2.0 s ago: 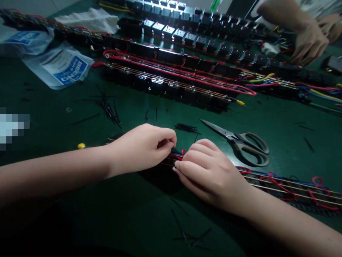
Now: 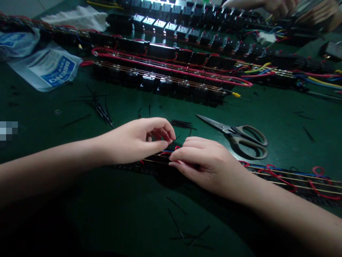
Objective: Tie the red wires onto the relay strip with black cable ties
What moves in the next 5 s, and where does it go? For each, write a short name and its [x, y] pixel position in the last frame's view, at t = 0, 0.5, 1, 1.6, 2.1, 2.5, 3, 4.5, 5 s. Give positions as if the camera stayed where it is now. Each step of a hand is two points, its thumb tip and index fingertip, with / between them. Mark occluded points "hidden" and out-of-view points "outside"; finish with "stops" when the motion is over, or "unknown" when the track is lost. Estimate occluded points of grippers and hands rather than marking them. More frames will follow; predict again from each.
black cable tie: [174, 141] [171, 148] stops
left hand: [170, 144]/[174, 142] [166, 144]/[171, 147] [163, 146]/[169, 148] [163, 146]/[169, 148] [164, 146]/[169, 148] [164, 148]/[170, 150] [164, 147]/[170, 149] [164, 146]/[167, 148] [163, 145]/[167, 148]
right hand: [175, 160]/[173, 166] [176, 157]/[173, 160] [177, 155]/[175, 157] [179, 151]/[178, 153] [179, 150]/[178, 152] [179, 150]/[178, 151] [179, 150]/[175, 150] stops

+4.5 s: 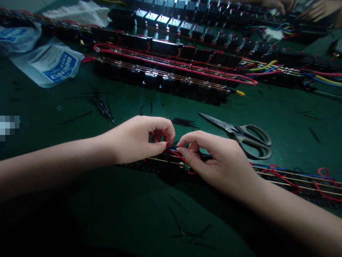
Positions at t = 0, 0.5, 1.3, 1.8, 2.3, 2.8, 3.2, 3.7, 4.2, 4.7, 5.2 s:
left hand: [166, 144]/[169, 146] [165, 143]/[169, 146] [163, 143]/[167, 146] [164, 143]/[168, 145] [165, 144]/[168, 145] [169, 145]/[173, 144] [167, 145]/[173, 147] [167, 146]/[172, 148] [168, 146]/[171, 149] [169, 147]/[171, 148] [171, 138]/[172, 141]
right hand: [183, 148]/[179, 150] [184, 148]/[179, 149] [183, 149]/[178, 150] [183, 148]/[178, 149] [183, 148]/[174, 148] [183, 148]/[180, 151] [183, 150]/[180, 153] [184, 152]/[181, 154] [184, 150]/[180, 154] [183, 149]/[181, 150] [182, 147]/[173, 144]

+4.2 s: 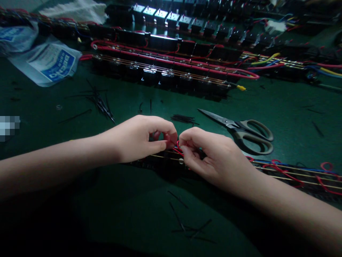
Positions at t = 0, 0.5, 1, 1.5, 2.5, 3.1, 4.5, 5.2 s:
black cable tie: [175, 144] [175, 144] [169, 141] [168, 141] [167, 140] [168, 137] [168, 139] [171, 135]
left hand: [167, 142]/[171, 146] [168, 143]/[171, 144] [171, 134]/[172, 137] [171, 133]/[170, 136] [168, 132]/[169, 134] [167, 135]/[170, 138] [166, 129]/[167, 132] [165, 139]/[168, 142]
right hand: [184, 146]/[180, 150] [183, 145]/[180, 146] [182, 143]/[172, 141] [181, 143]/[169, 141] [173, 160]/[167, 141] [174, 160]/[170, 143] [174, 158]/[167, 147] [174, 159]/[169, 148]

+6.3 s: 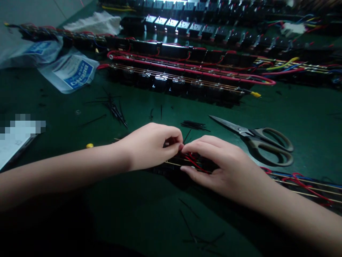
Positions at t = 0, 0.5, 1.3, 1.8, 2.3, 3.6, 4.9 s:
left hand: [177, 145]/[177, 151] [176, 145]/[178, 150] [177, 142]/[181, 145] [176, 141]/[182, 144] [176, 142]/[179, 147] [180, 146]/[178, 151] [179, 141]/[180, 139]
right hand: [185, 165]/[179, 153] [185, 163]/[178, 153] [184, 164]/[179, 153] [185, 164]/[180, 153] [186, 164]/[180, 151] [185, 166]/[180, 142] [184, 166]/[180, 154]

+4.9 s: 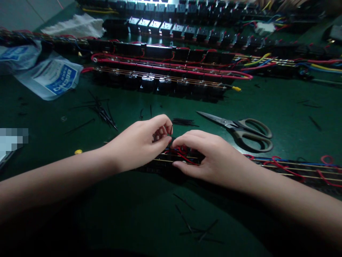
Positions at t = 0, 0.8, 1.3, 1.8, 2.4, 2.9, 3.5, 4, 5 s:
black cable tie: hidden hidden hidden hidden hidden hidden [176, 144] [179, 132] [178, 123]
left hand: [169, 138]/[170, 136] [186, 224]/[208, 229] [163, 146]/[165, 145] [113, 125]/[119, 128] [119, 127]/[121, 129] [140, 126]/[140, 128] [169, 127]/[160, 127] [164, 123]/[156, 124] [162, 123]/[155, 125]
right hand: [176, 161]/[171, 150] [177, 163]/[174, 153] [177, 163]/[175, 154] [177, 163]/[174, 153] [177, 164]/[174, 153] [176, 164]/[174, 153] [176, 162]/[175, 153] [182, 146]/[179, 142] [190, 126]/[192, 126]

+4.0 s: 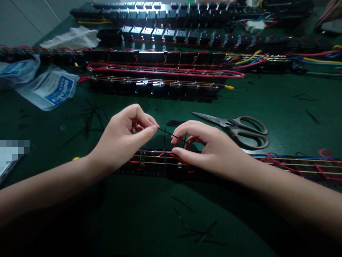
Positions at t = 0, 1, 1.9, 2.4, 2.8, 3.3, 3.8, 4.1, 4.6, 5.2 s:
black relay strip with red wires: [198, 170] [198, 170] [198, 170] [198, 170] [198, 170] [202, 167] [196, 160] stops
black cable tie: [171, 134] [169, 126] [174, 128] [177, 133] [179, 134] [186, 137] [191, 133] [188, 135] [183, 140] [181, 138]
left hand: [157, 126]/[148, 128] [154, 126]/[147, 129] [160, 132]/[157, 130] [165, 146]/[164, 146] [165, 149]/[166, 149] [174, 165]/[175, 151] [167, 158]/[171, 143] [166, 157]/[171, 143] [166, 156]/[171, 144] [166, 164]/[180, 161]
right hand: [175, 148]/[172, 144] [181, 128]/[183, 127] [184, 122]/[189, 125] [184, 123]/[187, 124] [185, 122]/[189, 124] [190, 122]/[198, 122] [189, 121]/[197, 120] [187, 124]/[194, 123] [182, 136]/[186, 135] [180, 147]/[184, 145]

